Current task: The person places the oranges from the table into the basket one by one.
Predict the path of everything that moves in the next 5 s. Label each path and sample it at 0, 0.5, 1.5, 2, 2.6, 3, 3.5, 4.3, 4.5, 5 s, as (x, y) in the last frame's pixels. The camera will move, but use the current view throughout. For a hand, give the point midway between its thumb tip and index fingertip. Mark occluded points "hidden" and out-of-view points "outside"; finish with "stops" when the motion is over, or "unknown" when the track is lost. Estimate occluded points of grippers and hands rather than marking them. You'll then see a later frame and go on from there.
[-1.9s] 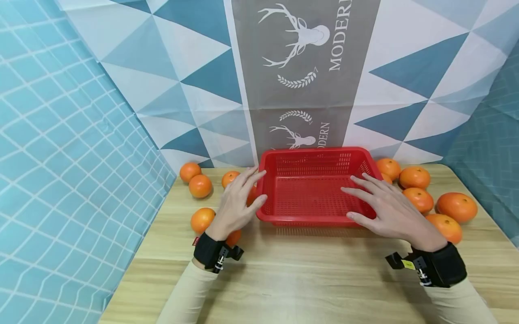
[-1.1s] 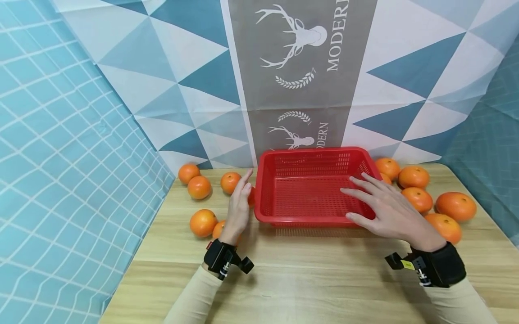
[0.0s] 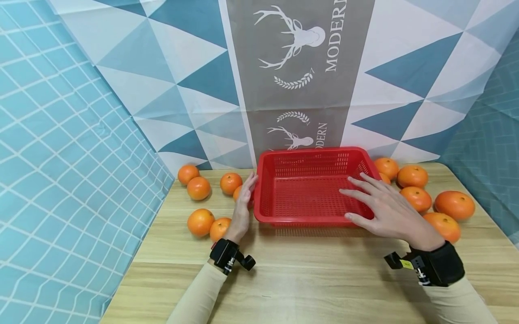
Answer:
left hand: (249, 184) (254, 186) (257, 194) stops
right hand: (342, 206) (342, 206) (346, 204) (397, 183) (406, 190) (406, 195) (405, 199) (401, 199) (404, 200) (407, 199)

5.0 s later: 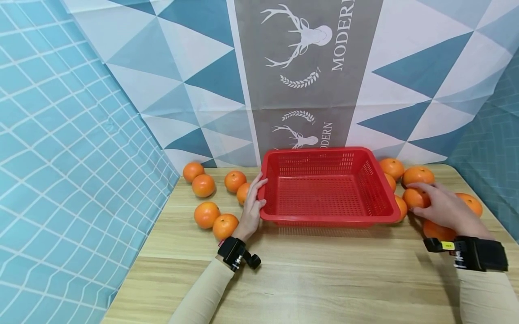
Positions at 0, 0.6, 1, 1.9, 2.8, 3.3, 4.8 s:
orange: (418, 199) (424, 185) (426, 180) (417, 171) (393, 159) (367, 152) (299, 157)
right hand: (412, 200) (421, 186) (423, 180) (413, 172) (388, 162) (361, 153) (291, 159)

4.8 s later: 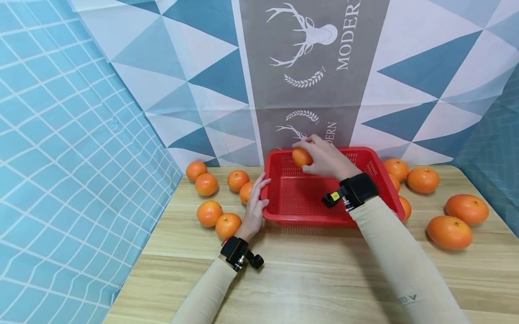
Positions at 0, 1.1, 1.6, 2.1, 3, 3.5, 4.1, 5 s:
orange: (303, 157) (292, 174) (290, 180) stops
right hand: (295, 159) (282, 176) (280, 181) (278, 182) (279, 180) (279, 180) (281, 167) (292, 161)

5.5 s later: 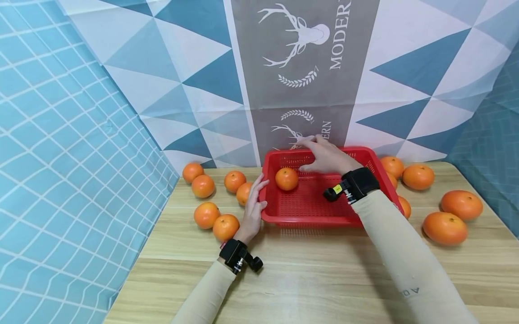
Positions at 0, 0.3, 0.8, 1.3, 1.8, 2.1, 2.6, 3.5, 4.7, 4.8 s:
right hand: (294, 157) (301, 156) (317, 154) (336, 153) (356, 153) (365, 153) (381, 156) (399, 171) (406, 178) (405, 178)

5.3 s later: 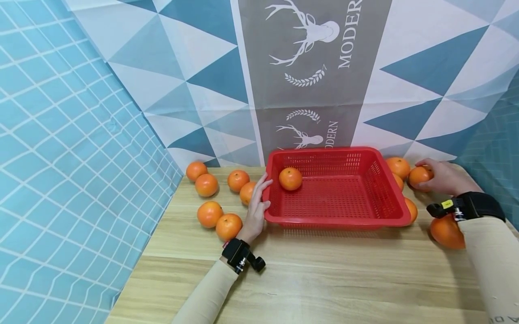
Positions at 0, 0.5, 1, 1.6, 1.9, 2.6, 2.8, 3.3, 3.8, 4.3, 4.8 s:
orange: (423, 177) (425, 172) (428, 157) (420, 151) (411, 148) (381, 145) (371, 147) (352, 150) (335, 149) (332, 157) (328, 167)
right hand: (415, 180) (416, 171) (427, 155) (417, 151) (409, 147) (377, 144) (367, 145) (345, 149) (327, 148) (324, 157) (320, 168)

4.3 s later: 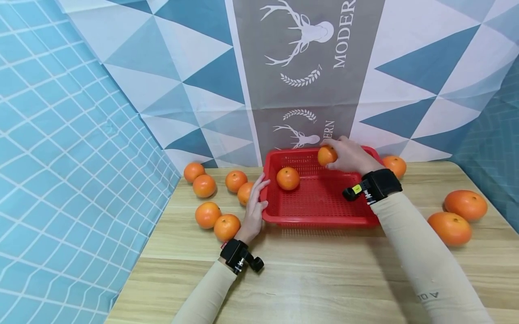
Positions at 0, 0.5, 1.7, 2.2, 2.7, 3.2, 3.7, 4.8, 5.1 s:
orange: (328, 157) (325, 166) (321, 178) stops
right hand: (321, 157) (317, 168) (312, 178) (314, 180) (313, 178) (313, 166) (322, 161) (370, 158) (382, 157)

